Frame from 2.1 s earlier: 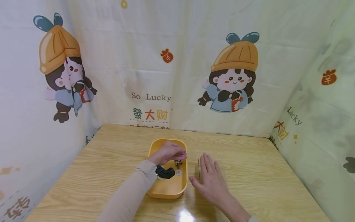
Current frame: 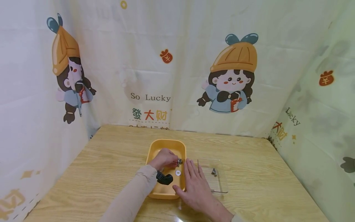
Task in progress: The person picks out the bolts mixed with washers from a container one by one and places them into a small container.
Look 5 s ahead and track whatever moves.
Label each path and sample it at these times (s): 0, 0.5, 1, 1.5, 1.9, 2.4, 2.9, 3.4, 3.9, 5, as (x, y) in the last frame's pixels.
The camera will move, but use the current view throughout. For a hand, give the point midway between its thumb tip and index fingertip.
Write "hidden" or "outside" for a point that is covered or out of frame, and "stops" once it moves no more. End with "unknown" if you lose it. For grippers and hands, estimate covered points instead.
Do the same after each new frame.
small metal bolt: (178, 163) (180, 164) (182, 163) (183, 164) (182, 164) (181, 163) (182, 160) (186, 158) (193, 160) (207, 165)
left hand: (178, 162) (181, 163) (182, 163) (183, 163) (182, 162) (182, 160) (183, 157) (187, 155) (195, 156) (210, 163)

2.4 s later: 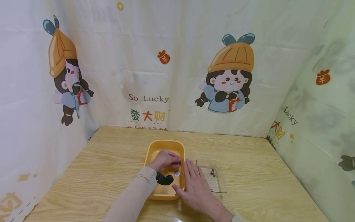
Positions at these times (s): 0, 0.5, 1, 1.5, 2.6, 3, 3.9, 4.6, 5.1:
small metal bolt: (180, 163) (180, 161) (184, 159) (191, 160) (205, 165) (208, 167) (211, 174) (212, 179) (212, 179)
left hand: (180, 161) (181, 158) (186, 155) (193, 157) (208, 163) (210, 165) (213, 173) (212, 169) (208, 165)
right hand: (178, 175) (186, 172) (194, 171) (204, 170) (213, 173) (213, 174) unknown

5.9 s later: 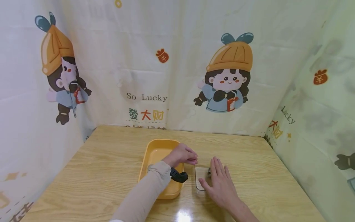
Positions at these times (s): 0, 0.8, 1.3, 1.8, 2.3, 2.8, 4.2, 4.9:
small metal bolt: (170, 161) (170, 161) (170, 161) (170, 161) (170, 161) (170, 161) (176, 159) (178, 161)
left hand: (198, 158) (189, 155) (182, 152) (175, 151) (169, 154) (167, 156) (176, 158) (178, 161)

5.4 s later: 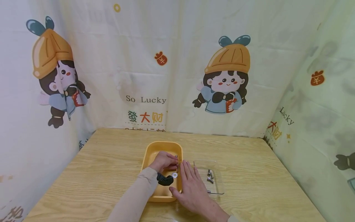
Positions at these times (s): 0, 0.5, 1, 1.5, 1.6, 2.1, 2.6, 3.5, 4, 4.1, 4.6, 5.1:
small metal bolt: (177, 163) (177, 162) (178, 158) (184, 156) (186, 156) (195, 159) (202, 164) (205, 168) (208, 174) (208, 175) hidden hidden
left hand: (177, 162) (177, 159) (179, 156) (185, 154) (187, 155) (196, 157) (204, 162) (208, 167) (209, 172) (209, 172) (207, 167) (204, 162)

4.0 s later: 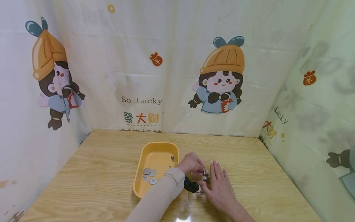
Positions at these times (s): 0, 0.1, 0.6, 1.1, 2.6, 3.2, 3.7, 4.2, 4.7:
left hand: (205, 172) (205, 172) (203, 167) (199, 162) (176, 152) (169, 154) (169, 156) stops
right hand: (206, 174) (206, 174) (206, 174) (205, 174) (186, 170) (176, 173) unknown

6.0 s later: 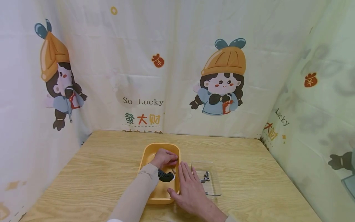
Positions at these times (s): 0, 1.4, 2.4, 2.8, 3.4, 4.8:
small metal bolt: (176, 160) (184, 156) (201, 163) (203, 166) (205, 172) (204, 174)
left hand: (177, 158) (185, 153) (204, 161) (205, 163) (206, 171) (200, 162)

